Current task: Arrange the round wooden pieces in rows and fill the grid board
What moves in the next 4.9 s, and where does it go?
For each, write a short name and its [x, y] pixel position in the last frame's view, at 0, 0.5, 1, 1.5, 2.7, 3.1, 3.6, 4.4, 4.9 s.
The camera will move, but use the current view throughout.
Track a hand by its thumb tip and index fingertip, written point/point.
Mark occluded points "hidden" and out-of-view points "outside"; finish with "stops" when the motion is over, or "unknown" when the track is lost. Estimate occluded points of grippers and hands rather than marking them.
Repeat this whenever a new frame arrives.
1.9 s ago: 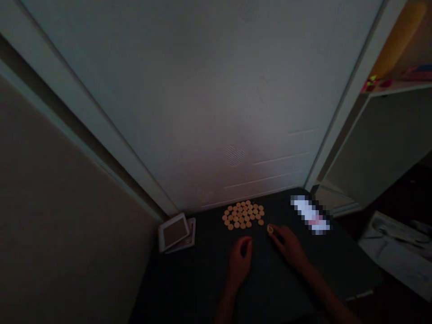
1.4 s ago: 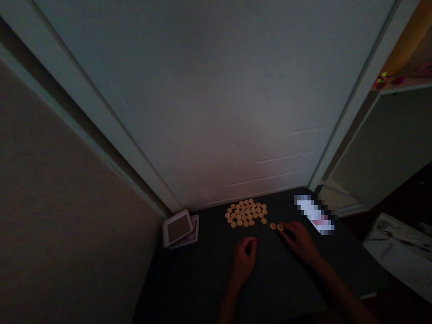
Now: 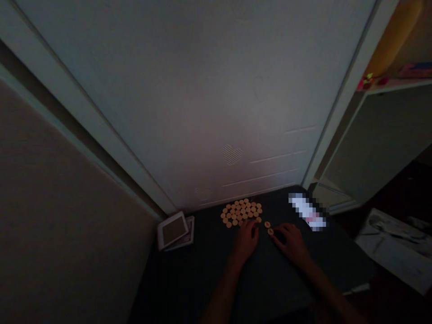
round wooden chess piece: [267, 225] [267, 225] [267, 225] [267, 225] [267, 225] [267, 224] [270, 221] [274, 218] [274, 218]
round wooden chess piece: [271, 231] [270, 232] [270, 232] [270, 232] hidden [269, 232] [272, 229] [277, 224] [277, 224]
round wooden chess piece: [259, 220] [252, 249] [249, 244] [249, 243] [251, 236] [260, 228] [265, 223] [268, 219] [268, 219]
left hand: [257, 230]/[260, 223] [253, 255]/[255, 250] [250, 246]/[250, 241] [247, 245]/[250, 241] [252, 238]/[253, 236] [261, 229]/[261, 228] [266, 227]/[266, 225] [258, 223]/[259, 216] [257, 231]/[260, 226]
right hand: [273, 237]/[273, 231] [273, 237]/[274, 230] [262, 250]/[259, 240] [254, 247]/[248, 243] [263, 239]/[257, 230] [274, 232]/[269, 224] [274, 229]/[271, 222] [280, 222]/[276, 216] [287, 219]/[283, 217]

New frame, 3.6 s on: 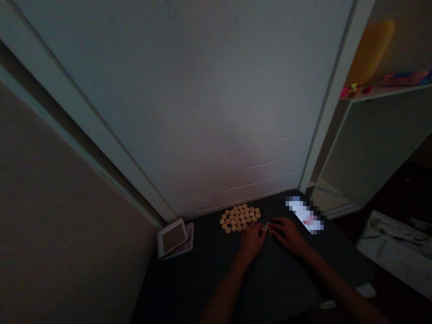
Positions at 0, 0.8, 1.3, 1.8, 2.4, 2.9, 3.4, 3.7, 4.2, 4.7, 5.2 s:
round wooden chess piece: [254, 219] [254, 224] [254, 227] [256, 238] [251, 239] [253, 238] [269, 230] stops
round wooden chess piece: [240, 228] [240, 228] [240, 228] [240, 228] [240, 228] [240, 228] [240, 228] [240, 228] [241, 231] [247, 250] [249, 249]
left hand: [265, 231]/[265, 229] [257, 228]/[258, 221] [256, 236]/[259, 231] [254, 244]/[255, 240] [250, 239]/[252, 237] [254, 241]/[254, 238] [270, 232]/[269, 230] [269, 235]/[268, 231] [242, 240]/[243, 232] [245, 250]/[248, 246] [249, 254]/[253, 248]
right hand: [273, 233]/[269, 226] [278, 226]/[275, 220] [284, 223]/[281, 221] [260, 242]/[255, 238] [255, 243]/[250, 238] [257, 241]/[252, 237] [280, 226]/[276, 219] [275, 231]/[269, 223] [273, 235]/[268, 225] [253, 252]/[247, 245] [255, 246]/[251, 245]

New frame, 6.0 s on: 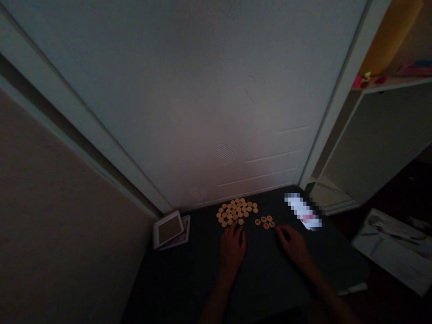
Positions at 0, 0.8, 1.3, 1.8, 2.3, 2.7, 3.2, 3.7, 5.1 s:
round wooden chess piece: [241, 221] [241, 221] [241, 221] [248, 238] [259, 230] stops
round wooden chess piece: [240, 214] [240, 214] [240, 214] [240, 214] [240, 214] [240, 214] [240, 214] hidden [246, 236]
left hand: [244, 236]/[246, 228] [246, 240]/[249, 236] [241, 237]/[243, 234] [247, 243]/[251, 235] [258, 234]/[260, 230] [258, 232]/[259, 227] [258, 234]/[259, 227] [242, 224]/[239, 209] [245, 237]/[246, 235]
right hand: [279, 231]/[277, 229] [260, 241]/[257, 241] [254, 243]/[251, 241] [257, 242]/[253, 241] [271, 227]/[265, 219] [270, 228]/[264, 220] [274, 222]/[269, 216] [279, 219]/[276, 215] [247, 242]/[245, 234]

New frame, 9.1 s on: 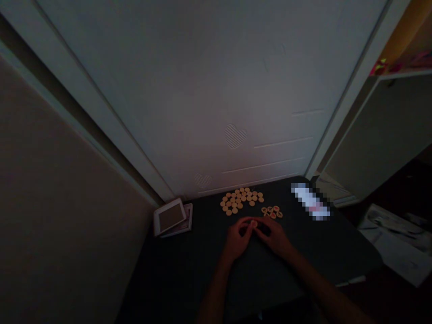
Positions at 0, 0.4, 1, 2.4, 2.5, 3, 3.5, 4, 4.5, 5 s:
round wooden chess piece: [254, 224] [252, 224] [255, 226] [257, 211] [257, 212] [260, 214] stops
round wooden chess piece: [244, 198] [244, 198] [244, 198] [244, 198] [244, 198] [244, 198] [244, 198] [244, 198] [244, 198] [245, 208]
left hand: [254, 226]/[254, 219] [254, 226]/[253, 221] [253, 229]/[254, 223] [254, 230]/[255, 226] [253, 230]/[255, 226] [253, 230]/[255, 226] [253, 228]/[254, 226] [252, 228]/[254, 226] [253, 229]/[255, 227] [246, 215]/[247, 208]
right hand: [256, 230]/[252, 220] [257, 230]/[251, 221] [257, 230]/[252, 224] [256, 210]/[256, 212] [257, 208]/[257, 210] [262, 228]/[257, 214] [270, 226]/[266, 207] [270, 228]/[266, 206] [268, 230]/[260, 214] [272, 224]/[265, 209]

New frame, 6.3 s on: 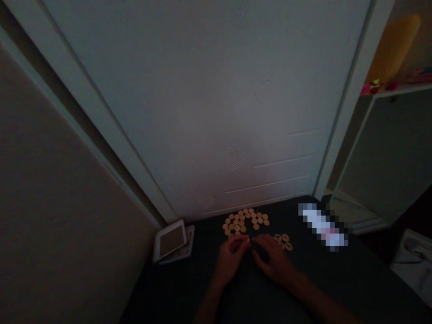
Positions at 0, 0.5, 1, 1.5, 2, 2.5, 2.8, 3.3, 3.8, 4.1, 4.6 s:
round wooden chess piece: [247, 240] [254, 258] [256, 260] [253, 257] [250, 248] [251, 250] [252, 252] [255, 247] [259, 243] stops
left hand: [248, 242]/[249, 239] [253, 257]/[256, 259] [254, 256]/[255, 258] [251, 251]/[252, 251] [250, 250]/[250, 242] [252, 253]/[252, 246] [255, 256]/[253, 251] [254, 256]/[253, 247] [254, 256]/[255, 251] [253, 255]/[255, 252] [247, 248]/[244, 235]
right hand: [257, 255]/[251, 242] [252, 264]/[255, 261] [255, 263]/[261, 267] [256, 259]/[256, 263] [256, 256]/[251, 248] [257, 260]/[252, 248] [258, 263]/[252, 252] [260, 254]/[254, 247] [263, 250]/[259, 244] [263, 251]/[259, 246] [266, 248]/[262, 247]

